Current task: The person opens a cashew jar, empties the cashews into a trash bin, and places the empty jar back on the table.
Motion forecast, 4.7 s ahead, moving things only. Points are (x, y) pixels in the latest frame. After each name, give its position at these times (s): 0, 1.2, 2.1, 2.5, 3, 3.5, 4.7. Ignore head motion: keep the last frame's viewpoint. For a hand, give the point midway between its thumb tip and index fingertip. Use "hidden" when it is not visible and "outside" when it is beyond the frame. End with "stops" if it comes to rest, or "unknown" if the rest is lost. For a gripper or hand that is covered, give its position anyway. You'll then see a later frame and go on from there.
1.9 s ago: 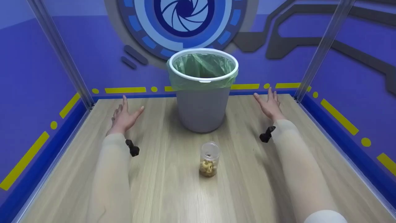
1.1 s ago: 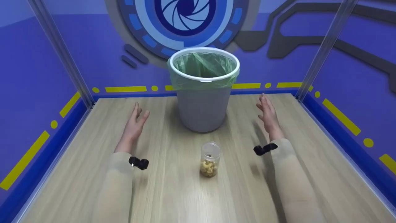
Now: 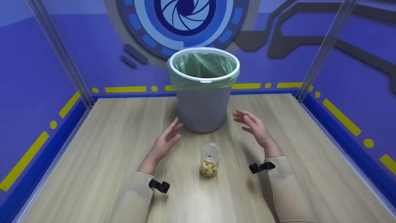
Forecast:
clear plastic jar: (210, 162) (210, 162) (203, 157) (199, 152) (199, 155) (197, 159) (199, 161)
clear round jar lid: (211, 151) (210, 151) (210, 143) (209, 144) (209, 143) (207, 145) (207, 146)
bunch of cashews: (209, 169) (209, 169) (200, 161) (197, 153) (196, 155) (194, 163) (196, 166)
left hand: (181, 129) (211, 158) (210, 154) (208, 152) (208, 153) (209, 158) (211, 161)
right hand: (242, 116) (215, 147) (210, 147) (209, 144) (207, 146) (206, 149) (203, 148)

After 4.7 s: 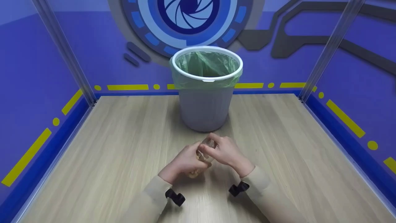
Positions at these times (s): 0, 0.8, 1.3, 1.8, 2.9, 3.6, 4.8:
clear plastic jar: (200, 160) (199, 169) (202, 151) (202, 153) (202, 153) (199, 162) (199, 154)
bunch of cashews: (197, 165) (196, 175) (201, 150) (201, 153) (201, 153) (195, 168) (196, 156)
left hand: (212, 161) (212, 166) (211, 150) (211, 154) (209, 153) (210, 161) (207, 154)
right hand: (205, 148) (204, 152) (209, 140) (210, 143) (209, 143) (207, 145) (206, 145)

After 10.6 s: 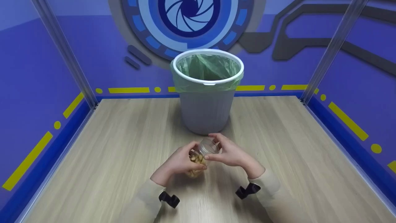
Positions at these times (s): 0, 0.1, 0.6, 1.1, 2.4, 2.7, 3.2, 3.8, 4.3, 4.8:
clear round jar lid: (209, 146) (209, 147) (210, 147) (210, 147) (225, 137) (235, 131) (248, 128) (259, 139) (257, 144) (258, 144)
right hand: (209, 148) (209, 150) (208, 150) (210, 150) (224, 140) (236, 133) (248, 130) (259, 138) (257, 147) (257, 147)

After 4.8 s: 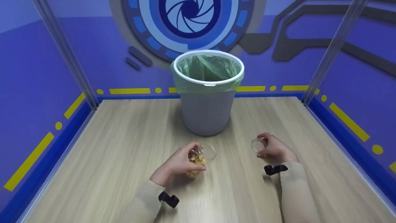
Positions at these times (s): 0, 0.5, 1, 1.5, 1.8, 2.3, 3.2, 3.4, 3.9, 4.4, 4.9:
clear plastic jar: (200, 161) (199, 161) (198, 159) (194, 153) (188, 140) (176, 109) (173, 66) (173, 62) (176, 58) stops
bunch of cashews: (196, 164) (196, 164) (195, 162) (191, 156) (186, 144) (173, 113) (176, 70) (180, 70) (193, 73) hidden hidden
left hand: (207, 160) (206, 160) (206, 158) (201, 153) (195, 141) (183, 108) (181, 65) (180, 62) (186, 61) stops
right hand: (258, 147) (260, 136) (261, 114) (254, 82) (249, 71) (244, 71) stops

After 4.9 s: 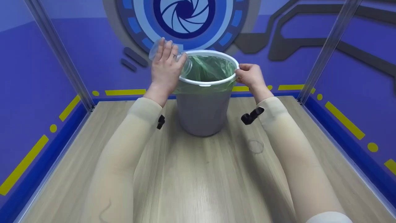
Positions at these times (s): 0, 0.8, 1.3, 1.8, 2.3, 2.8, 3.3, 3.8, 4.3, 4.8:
clear plastic jar: (171, 58) (168, 61) (167, 64) (164, 67) (162, 69) (163, 76) (178, 97) (190, 118) (200, 145) (202, 159)
left hand: (181, 60) (177, 60) (174, 62) (174, 65) (172, 68) (170, 78) (182, 95) (195, 118) (206, 145) (207, 158)

